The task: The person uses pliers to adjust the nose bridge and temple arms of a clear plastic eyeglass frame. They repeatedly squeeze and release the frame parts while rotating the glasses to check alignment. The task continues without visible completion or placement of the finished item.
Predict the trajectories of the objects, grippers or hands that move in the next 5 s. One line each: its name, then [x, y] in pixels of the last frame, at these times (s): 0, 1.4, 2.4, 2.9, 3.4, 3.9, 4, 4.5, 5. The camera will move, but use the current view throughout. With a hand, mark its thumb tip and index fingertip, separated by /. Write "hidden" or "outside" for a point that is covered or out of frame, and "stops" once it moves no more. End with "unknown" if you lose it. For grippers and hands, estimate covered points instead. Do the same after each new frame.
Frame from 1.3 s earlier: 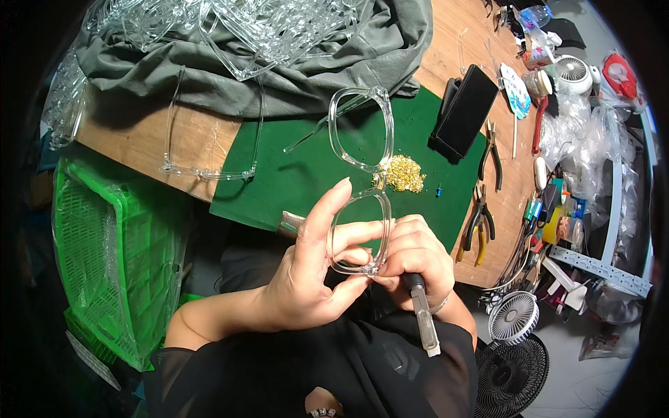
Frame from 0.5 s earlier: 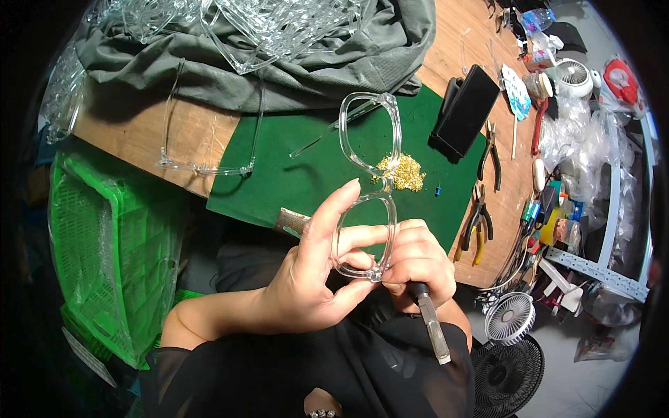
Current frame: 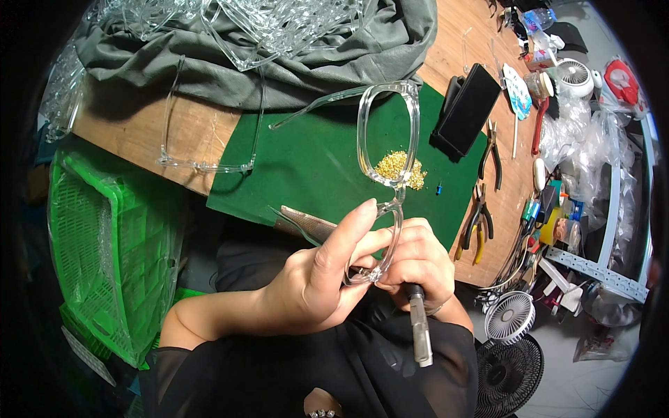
clear plastic eyeglass frame: [400, 193] [401, 201] [436, 249] [396, 190] [359, 137] [363, 157] [351, 163] [378, 174] [399, 192]
black-handled pliers with white jaws: [417, 303] [405, 277] [402, 272] [399, 265] [377, 226] [390, 187] [390, 185] [409, 206] [431, 290]
left hand: [362, 273]/[362, 197] [384, 305]/[358, 197] [374, 284]/[398, 262] [384, 298]/[345, 183] [362, 261]/[302, 131] [353, 255]/[296, 139] [339, 264]/[282, 141] [371, 275]/[344, 171] [374, 279]/[363, 195]
right hand: [367, 280]/[383, 272] [403, 279]/[397, 247] [394, 255]/[396, 245] [396, 266]/[392, 231] [377, 234]/[383, 193] [388, 198]/[393, 187] [385, 190]/[393, 184] [391, 210]/[393, 203] [377, 281]/[390, 270]

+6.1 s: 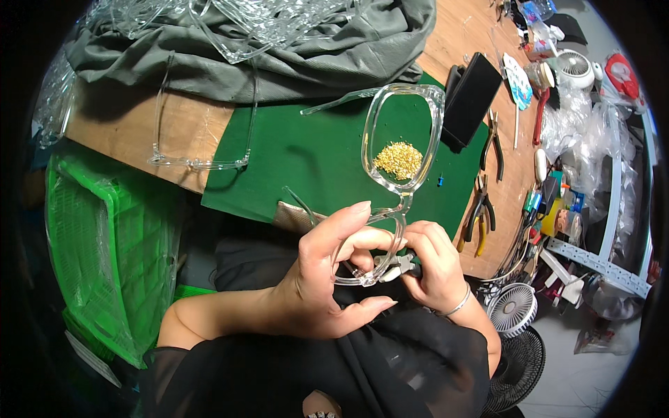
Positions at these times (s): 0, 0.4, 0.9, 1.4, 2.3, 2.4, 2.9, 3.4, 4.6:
clear plastic eyeglass frame: [405, 202] [412, 215] [445, 260] [418, 227] [331, 157] [349, 165] [346, 255] [368, 260] [376, 279]
black-handled pliers with white jaws: [412, 266] [408, 270] [414, 278] [406, 268] [391, 223] [403, 205] [383, 175] [449, 253] [447, 290]
left hand: [385, 297]/[366, 206] [383, 300]/[366, 213] [385, 290]/[409, 274] [381, 293]/[372, 226] [345, 262]/[275, 138] [354, 275]/[297, 136] [323, 244]/[330, 276] [374, 276]/[386, 228] [363, 310]/[385, 263]
right hand: [403, 265]/[402, 241] [399, 271]/[398, 245] [391, 263]/[399, 249] [394, 263]/[400, 232] [392, 229]/[395, 195] [400, 214]/[405, 196] [378, 181]/[386, 175] [401, 233]/[419, 228] [390, 270]/[411, 262]

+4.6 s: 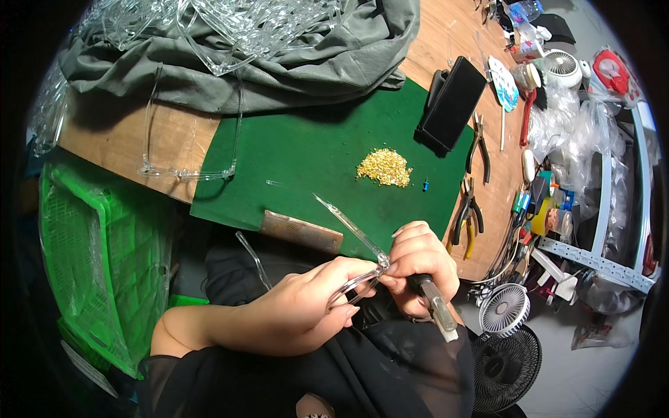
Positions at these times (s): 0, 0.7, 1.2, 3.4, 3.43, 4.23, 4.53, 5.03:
clear plastic eyeglass frame: [360, 284] [364, 291] [362, 290] [354, 282] [353, 282] [327, 289] [323, 291] [308, 272]
black-handled pliers with white jaws: [431, 293] [430, 306] [427, 302] [399, 283] [399, 283] [394, 232] [354, 217] [368, 184]
left hand: [349, 314]/[369, 268] [351, 326]/[378, 280] [346, 322]/[371, 276] [353, 299]/[358, 260] [354, 299]/[358, 260] [338, 288]/[347, 231] [332, 287]/[342, 231] [331, 303]/[320, 265]
right hand: [373, 275]/[393, 266] [373, 286]/[393, 280] [370, 284]/[388, 275] [381, 300]/[378, 295] [380, 300]/[378, 294] [379, 252]/[381, 227] [361, 227]/[364, 185] [369, 193]/[374, 185]

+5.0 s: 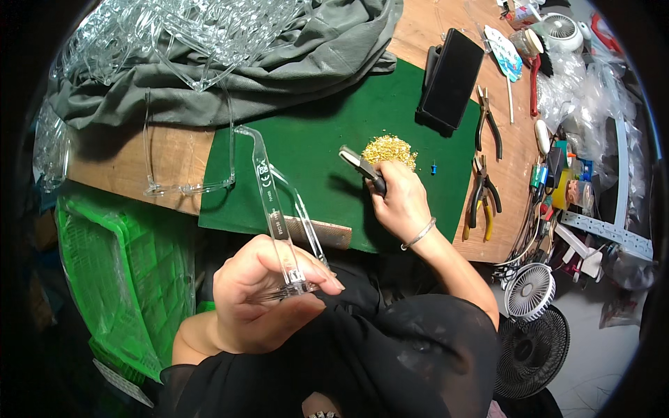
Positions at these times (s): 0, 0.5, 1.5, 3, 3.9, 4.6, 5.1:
clear plastic eyeglass frame: [298, 277] [322, 268] [365, 279] [356, 286] [353, 286] [321, 311] [303, 280]
black-handled pliers with white jaws: [372, 175] [364, 170] [436, 287] [408, 287] [405, 280] [418, 212] [369, 202]
left hand: [323, 306]/[310, 269] [328, 294]/[328, 237] [365, 311]/[375, 264] [360, 304]/[365, 269] [353, 308]/[361, 262] [342, 310]/[358, 248] [343, 311]/[324, 282]
right hand: [375, 183]/[378, 174] [363, 178]/[369, 170] [373, 270]/[385, 257] [387, 309]/[387, 296] [383, 299]/[379, 289] [394, 221]/[395, 208] [378, 209]/[370, 173]

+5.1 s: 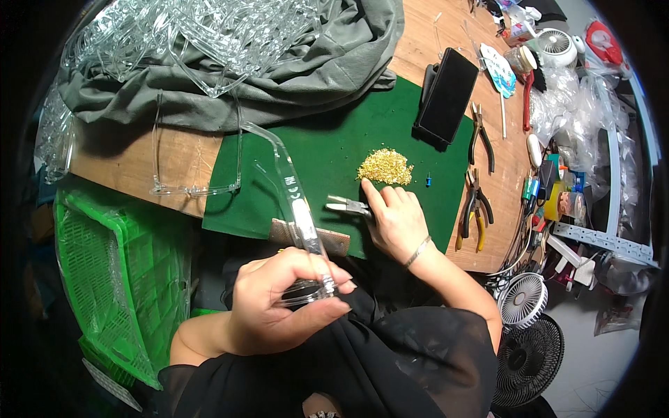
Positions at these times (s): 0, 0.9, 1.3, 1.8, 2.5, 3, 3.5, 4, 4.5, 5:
clear plastic eyeglass frame: [308, 277] [312, 235] [327, 254] [329, 258] [331, 260] [332, 262] [328, 260] [325, 257] [327, 257] [323, 254]
black-handled pliers with white jaws: [366, 211] [390, 194] [419, 283] [416, 291] [420, 293] [418, 293] [436, 287] [399, 292] [399, 285] [387, 219]
left hand: [345, 306]/[328, 278] [353, 272]/[349, 220] [362, 291]/[362, 233] [364, 295]/[366, 239] [363, 297]/[368, 239] [365, 298]/[369, 241] [359, 299]/[366, 242] [354, 297]/[361, 240] [356, 291]/[361, 237] [352, 286]/[354, 229]
right hand: [374, 218]/[367, 184] [376, 203]/[380, 195] [361, 273]/[373, 263] [363, 281]/[373, 268] [363, 281]/[375, 273] [363, 286]/[374, 273] [377, 283]/[385, 261] [376, 312]/[381, 302] [378, 297]/[401, 287] [381, 226]/[389, 211]

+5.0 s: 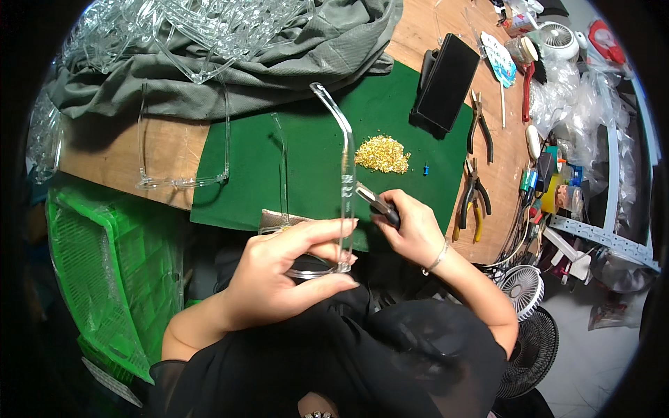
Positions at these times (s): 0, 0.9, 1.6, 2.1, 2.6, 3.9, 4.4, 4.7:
black-handled pliers with white jaws: [385, 209] [426, 282] [420, 293] [421, 287] [400, 269] [398, 209] [393, 210] [402, 252]
left hand: [348, 283]/[350, 222] [360, 288]/[362, 226] [363, 297]/[367, 237] [361, 300]/[367, 240] [355, 298]/[366, 246] [345, 289]/[353, 219] [349, 283]/[351, 211] [355, 275]/[367, 228]
right hand: [378, 217]/[387, 200] [372, 258]/[383, 254] [361, 281]/[373, 269] [362, 283]/[372, 268] [387, 277]/[386, 257] [376, 222]/[379, 204] [372, 222]/[376, 210] [374, 263]/[382, 250]

